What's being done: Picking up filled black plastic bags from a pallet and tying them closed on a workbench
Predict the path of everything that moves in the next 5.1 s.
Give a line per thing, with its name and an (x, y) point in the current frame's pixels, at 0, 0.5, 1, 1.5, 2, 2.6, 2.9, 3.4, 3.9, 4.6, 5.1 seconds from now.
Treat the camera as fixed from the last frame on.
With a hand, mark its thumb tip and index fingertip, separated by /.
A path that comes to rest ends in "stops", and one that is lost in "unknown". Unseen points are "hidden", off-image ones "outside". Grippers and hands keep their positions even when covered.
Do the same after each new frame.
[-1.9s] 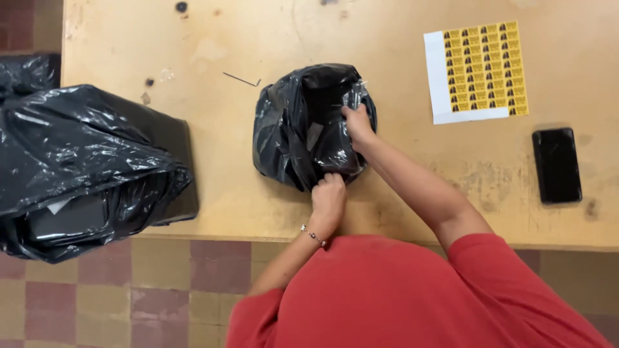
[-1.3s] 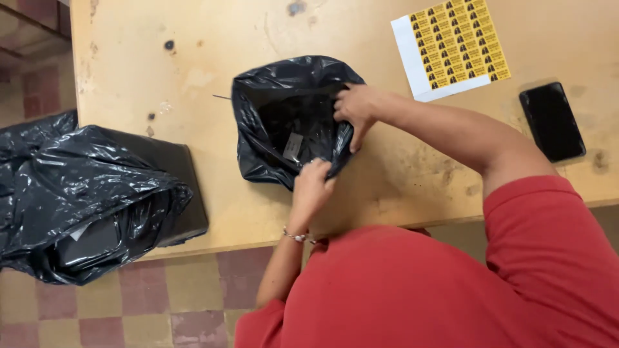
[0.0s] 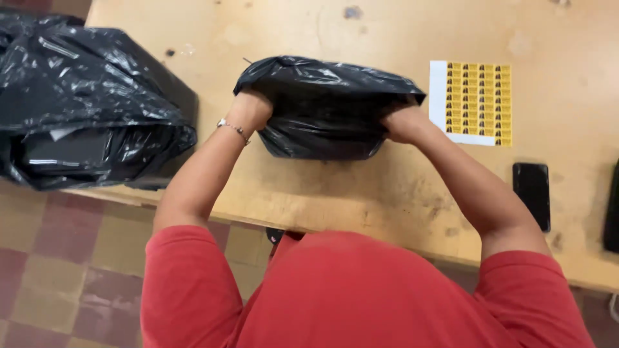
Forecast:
black plastic bag: (327, 106) (342, 89) (342, 107) (329, 115) (333, 118) (333, 118) (333, 118) (333, 118) (333, 118) (344, 99) (333, 93)
black plastic bag with twisted corner: (92, 102) (92, 102) (92, 102) (92, 102) (99, 106) (111, 100) (110, 98) (107, 112) stops
clear-wrapped black packet with white label: (66, 148) (66, 148) (66, 148) (66, 148) (66, 148) (80, 147) (104, 155) (154, 176) (206, 179) (370, 165) (364, 130)
left hand: (270, 115)/(265, 106) (276, 90)/(273, 90) (307, 126)/(312, 111) (250, 172)/(250, 163) (56, 167)/(14, 143) (53, 172)/(16, 141) (64, 190)/(25, 162) (95, 207)/(98, 202) (192, 207)/(188, 194) (301, 116)/(308, 112) (307, 111)/(305, 97)
right hand: (380, 131)/(386, 124) (396, 121)/(406, 112) (368, 135)/(370, 99) (323, 144)/(323, 136) (75, 179)/(58, 146) (121, 159)/(119, 103) (169, 131)/(168, 111) (202, 150)/(204, 143) (282, 164)/(255, 162) (404, 168)/(407, 162) (396, 110)/(394, 112)

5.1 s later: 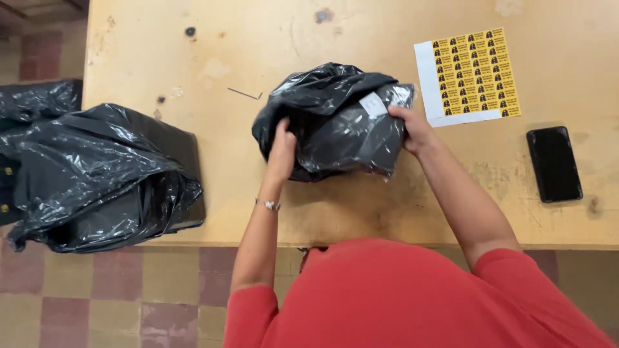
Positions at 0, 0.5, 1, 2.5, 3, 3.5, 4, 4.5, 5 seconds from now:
black plastic bag: (314, 106) (307, 114) (328, 112) (366, 91) (366, 91) (366, 91) (366, 91) (366, 91) (344, 79)
black plastic bag with twisted corner: (108, 176) (108, 176) (108, 176) (97, 184) (98, 182) (108, 183) stops
clear-wrapped black packet with white label: (356, 133) (336, 115) (331, 119) hidden hidden hidden hidden hidden hidden
clear-wrapped black packet with white label: (108, 218) (108, 218) (108, 218) (108, 218) (108, 218) (95, 215) (102, 273) (214, 236) (373, 160)
left hand: (292, 131)/(288, 116) (356, 178)/(346, 168) (370, 150)/(371, 148) (76, 213)/(71, 222) (39, 220)/(52, 210) (108, 233)/(66, 218) outside/(46, 324) (141, 272)/(129, 252) (289, 108)/(316, 113)
right hand: (383, 107)/(383, 108) (346, 88)/(349, 82) (362, 102)/(371, 97) (130, 232)/(120, 210) (150, 210)/(152, 186) (135, 183)/(138, 176) (191, 180)/(171, 207) (288, 204)/(281, 185) (415, 157)/(413, 149)

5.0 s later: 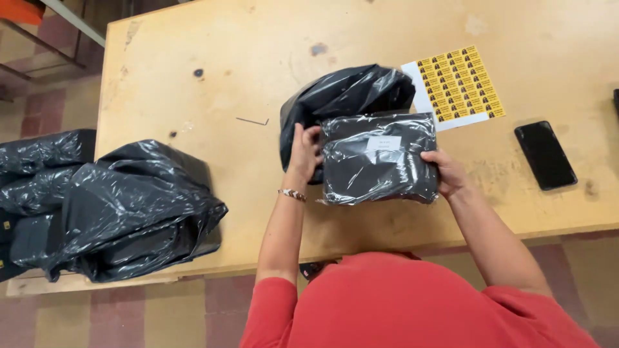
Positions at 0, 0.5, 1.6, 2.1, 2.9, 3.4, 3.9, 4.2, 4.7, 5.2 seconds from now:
black plastic bag: (339, 100) (314, 119) (331, 122) (347, 93) (348, 112) stops
clear-wrapped black packet with white label: (377, 159) (351, 121) (337, 115) stops
clear-wrapped black packet with white label: (140, 246) (140, 246) (140, 246) (140, 246) (140, 246) (143, 241) (147, 246) (143, 253) (161, 264) (241, 225)
left hand: (295, 123)/(319, 126) (338, 169)/(311, 177) (351, 183)/(340, 135) (279, 129)/(278, 131) (141, 269)/(104, 250) (111, 274)/(85, 254) (104, 263)/(117, 261) (118, 279)/(121, 273) (199, 300)/(203, 297) (237, 244)/(234, 238)
right hand: (415, 153)/(411, 147) (373, 100)/(372, 98) (388, 78)/(384, 70) (302, 121)/(300, 119) (160, 241)/(139, 215) (163, 210)/(171, 186) (181, 233)/(171, 201) (189, 260)/(186, 229) (176, 264)/(183, 247) (305, 249)/(304, 223)

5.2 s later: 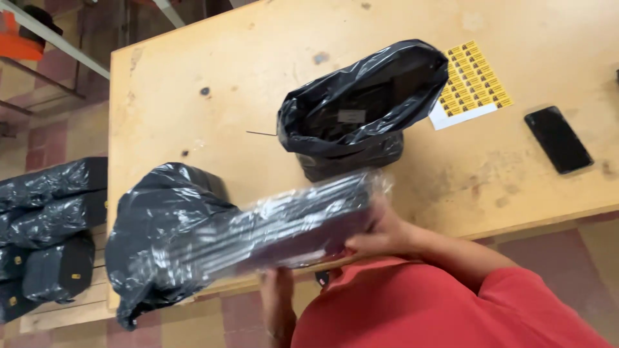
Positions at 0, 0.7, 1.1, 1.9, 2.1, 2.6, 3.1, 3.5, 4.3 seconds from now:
black plastic bag: (358, 106) (335, 115) (339, 118) (366, 106) (366, 106) (366, 106) (352, 120) (329, 124) (347, 130)
clear-wrapped black packet with white label: (276, 227) (416, 128) (414, 153) (390, 160) (379, 177) (413, 186) (390, 181) (386, 129) (357, 122)
left hand: (270, 247)/(264, 243) (351, 198)/(344, 180) (344, 208)/(344, 198) (363, 163)/(356, 169) (358, 171)/(346, 171) (417, 173)/(415, 148) (335, 89)/(330, 102) (331, 163)/(317, 148) (400, 173)/(395, 166)
right hand: (349, 242)/(344, 217) (445, 123)/(451, 111) (448, 131)/(444, 119) (417, 184)/(412, 187) (426, 201)/(410, 221) (449, 188)/(441, 159) (428, 156)/(421, 158) (431, 108)/(418, 108) (370, 106)/(378, 91)

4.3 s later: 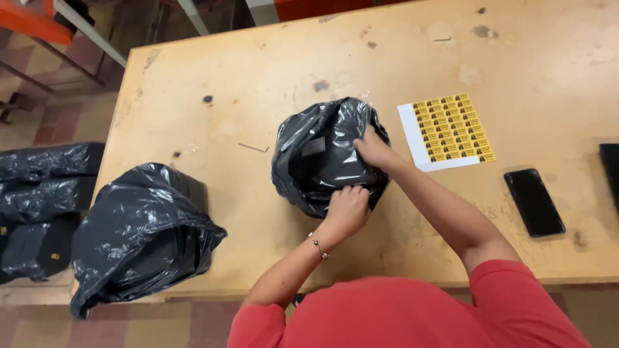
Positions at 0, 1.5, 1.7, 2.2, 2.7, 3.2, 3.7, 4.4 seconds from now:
black plastic bag: (324, 157) (360, 135) stops
black plastic bag with twisted corner: (145, 235) (135, 231) (140, 229) (137, 228) (137, 219) (148, 226) stops
clear-wrapped black packet with white label: (339, 150) (309, 157) (309, 157) (309, 157) (309, 157) (309, 157) (309, 157) hidden
clear-wrapped black packet with white label: (155, 261) (155, 261) (155, 261) (155, 261) (140, 250) (132, 265) (133, 323) (311, 201)
left hand: (366, 207)/(362, 199) (145, 273)/(123, 263) (141, 272)/(129, 266) (88, 261)/(97, 256) (92, 258)/(110, 260) (108, 257)/(126, 261) outside (249, 176)/(255, 162)
right hand: (348, 138)/(359, 125) (157, 275)/(147, 273) (159, 274)/(150, 265) (172, 271)/(179, 252) (166, 252)/(166, 220) (171, 251)/(157, 242) (204, 254)/(209, 259) (362, 191)/(359, 178)

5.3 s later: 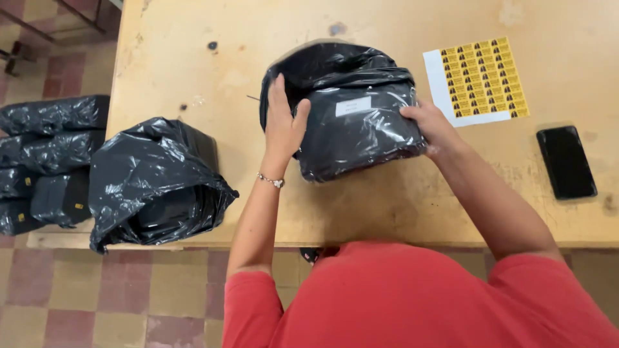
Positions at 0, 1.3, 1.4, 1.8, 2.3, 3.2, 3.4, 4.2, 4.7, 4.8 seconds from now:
black plastic bag: (329, 82) (343, 102) (346, 103) (347, 99) (357, 104) (353, 151) (362, 177) (379, 164) stops
clear-wrapped black packet with white label: (360, 128) (372, 101) (372, 105) (316, 169) stops
left hand: (307, 104)/(281, 78) (384, 167)/(399, 153) (385, 167)/(400, 145) (394, 145)/(394, 128) (362, 98)/(346, 85) (276, 160)/(278, 163) (266, 218)/(258, 235) (317, 106)/(324, 106) (291, 86)/(295, 105) (292, 81)/(296, 95)
right hand: (397, 111)/(398, 102) (376, 93)/(396, 66) (374, 97)/(397, 70) (383, 108)/(401, 108) (369, 103)/(369, 79) (391, 149)/(386, 174) (392, 160)/(395, 188) (329, 149)/(331, 136) (348, 199)/(359, 153) (382, 219)/(392, 169)

